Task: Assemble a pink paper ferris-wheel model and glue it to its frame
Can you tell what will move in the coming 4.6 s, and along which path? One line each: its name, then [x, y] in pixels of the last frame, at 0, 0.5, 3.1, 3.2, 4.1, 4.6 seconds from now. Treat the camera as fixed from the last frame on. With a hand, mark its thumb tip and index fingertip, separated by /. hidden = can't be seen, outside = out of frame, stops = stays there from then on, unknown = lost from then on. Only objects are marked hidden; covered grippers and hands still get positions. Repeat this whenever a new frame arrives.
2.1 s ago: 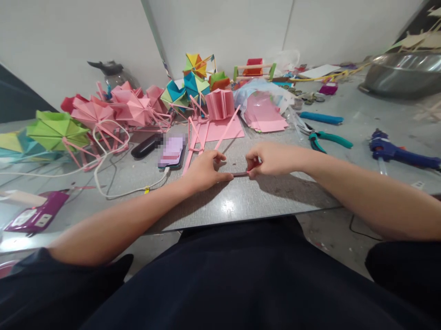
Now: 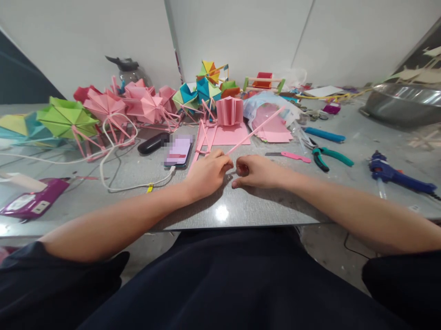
pink paper rod: [254, 132] [239, 115] [379, 82] [378, 83] [372, 124] [355, 109]
pink folded paper wheel: [229, 112] [229, 112] [209, 112] [210, 117] [194, 108] [194, 106]
left hand: [228, 166]/[232, 170] [215, 158]/[221, 160] [196, 118]/[185, 120] [196, 120]/[185, 120] [184, 106]/[175, 101] [181, 110]/[169, 109]
right hand: [231, 186]/[241, 177] [232, 203]/[218, 183] [422, 58]/[377, 84] [419, 60]/[374, 84] [395, 116]/[360, 137] [359, 100]/[337, 114]

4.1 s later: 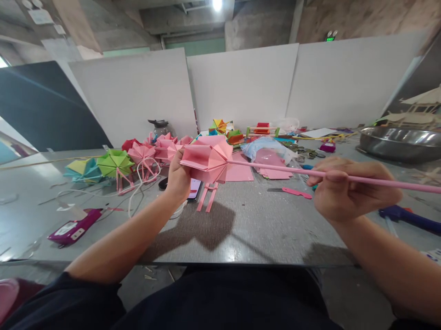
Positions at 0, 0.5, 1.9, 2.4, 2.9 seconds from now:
pink paper rod: [324, 174] [318, 161] [271, 163] [282, 166] [300, 177]
pink folded paper wheel: [207, 159] [206, 158] [236, 164] [235, 163] [234, 167]
left hand: [200, 157]/[194, 153] [198, 159]/[189, 158] [215, 197]/[214, 170] [215, 187]/[214, 161] [211, 179]/[214, 166]
right hand: [330, 171]/[323, 182] [316, 157]/[309, 163] [285, 154]/[283, 165] [280, 164]/[280, 165] [278, 176]/[280, 174]

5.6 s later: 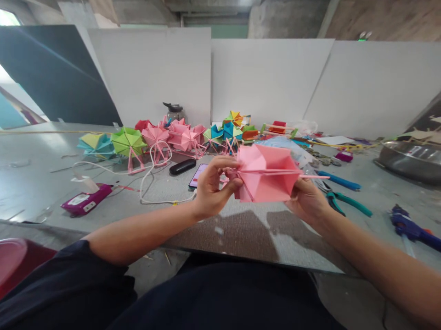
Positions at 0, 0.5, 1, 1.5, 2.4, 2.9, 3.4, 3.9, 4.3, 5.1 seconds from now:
pink paper rod: [286, 173] [328, 174] [316, 181] [312, 168] [320, 216] [310, 235] [306, 178] [318, 160] [340, 153] [316, 167]
pink folded paper wheel: [267, 173] [261, 170] [262, 176] [263, 170] [276, 212] [276, 222] [269, 183] [290, 170] [302, 155] [278, 171]
pink paper support frame: [225, 174] [225, 174] [225, 174] [225, 174] [225, 174] [225, 174] [225, 174] [225, 174] [248, 182] [279, 231]
left hand: [240, 182]/[237, 168] [241, 172]/[233, 169] [239, 176]/[230, 171] [238, 174]/[231, 170] [256, 198]/[251, 190] [254, 225]/[254, 206] [243, 189]/[240, 199] [221, 165]/[223, 155] [242, 170]/[241, 170] [242, 184]/[251, 174]
right hand: [287, 176]/[289, 177] [328, 177]/[323, 172] [313, 176]/[310, 187] [339, 164]/[325, 169] [317, 160]/[307, 167] [298, 159]/[293, 171] [299, 164]/[295, 163] [333, 147]/[318, 158] [364, 142]/[342, 152] [315, 164]/[305, 168]

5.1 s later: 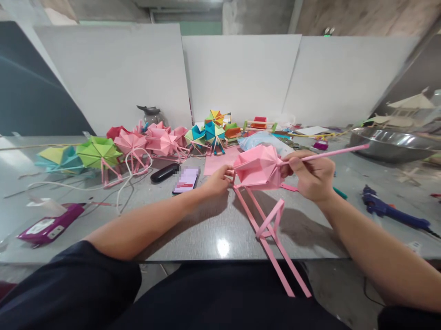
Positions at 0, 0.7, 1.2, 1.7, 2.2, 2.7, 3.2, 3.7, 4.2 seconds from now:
pink paper rod: [293, 161] [264, 182] [259, 174] [251, 188] [248, 189] [245, 197] [239, 211] [238, 183] [242, 176]
pink folded paper wheel: [259, 168] [228, 180] [225, 177] [227, 185] [223, 187] [228, 193] [228, 205] [227, 182] [238, 177]
pink paper support frame: [265, 227] [245, 237] [246, 239] [247, 242] [245, 240] [244, 242] [245, 244] [252, 221] [259, 199]
left hand: [229, 183]/[237, 172] [208, 185]/[214, 188] [209, 187]/[212, 188] [212, 189]/[212, 190] [212, 191]/[208, 192] [212, 194]/[211, 194] [212, 199]/[205, 198] [216, 187]/[208, 188] [213, 187]/[213, 186]
right hand: [291, 158]/[284, 163] [268, 186]/[261, 179] [288, 172]/[283, 170] [262, 194]/[255, 193] [264, 195]/[265, 198] [269, 213]/[260, 203] [261, 217]/[264, 208] [255, 188]/[259, 188] [261, 178]/[266, 175]

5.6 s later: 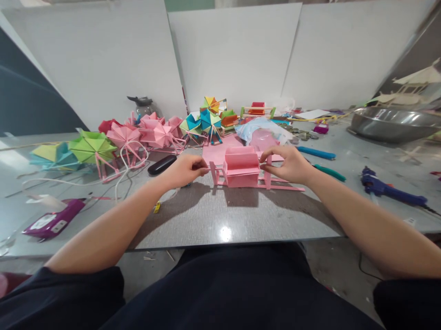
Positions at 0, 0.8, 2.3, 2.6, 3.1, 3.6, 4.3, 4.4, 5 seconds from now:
pink paper rod: [241, 166] [245, 168] [248, 164] [243, 157] [240, 157] [241, 157] [238, 158] [236, 158] [231, 166]
pink folded paper wheel: [242, 167] [245, 169] [248, 166] [234, 159] [231, 159] [232, 158] [227, 157] [226, 159] [227, 168]
pink paper support frame: [258, 184] [262, 186] [267, 188] [262, 184] [259, 179] [256, 179] [252, 134] [248, 131] [251, 135]
left hand: [209, 171]/[205, 174] [215, 173]/[214, 169] [218, 167]/[219, 173] [208, 163]/[207, 169] [209, 161]/[205, 169] [208, 157]/[203, 167] [206, 167]/[201, 163] [205, 171]/[199, 166] [203, 173]/[199, 174]
right hand: [259, 166]/[261, 163] [261, 171]/[260, 170] [262, 170]/[266, 172] [278, 152]/[277, 149] [271, 154]/[273, 155] [266, 148]/[275, 158] [264, 153]/[270, 155] [262, 157]/[266, 155] [256, 163]/[263, 163]

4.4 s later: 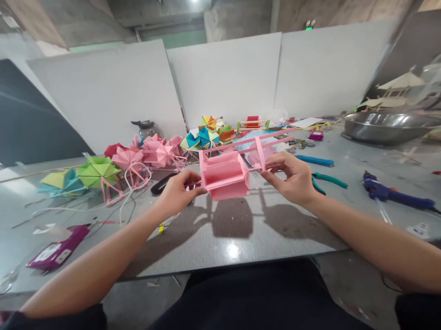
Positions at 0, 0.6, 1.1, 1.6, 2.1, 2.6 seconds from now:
pink paper rod: [236, 173] [232, 182] [235, 185] [238, 193] stops
pink folded paper wheel: [226, 175] [228, 184] [232, 187] [237, 195] [239, 192] [240, 195]
pink paper support frame: [245, 148] [248, 150] [252, 160] [259, 170] [252, 164] [253, 166]
left hand: [207, 189]/[201, 183] [205, 190]/[202, 191] [208, 199]/[208, 199] [215, 213]/[216, 210] [215, 205]/[215, 204] [217, 210]/[218, 209]
right hand: [260, 172]/[264, 169] [255, 177]/[262, 176] [256, 180]/[264, 179] [259, 181]/[263, 177] stops

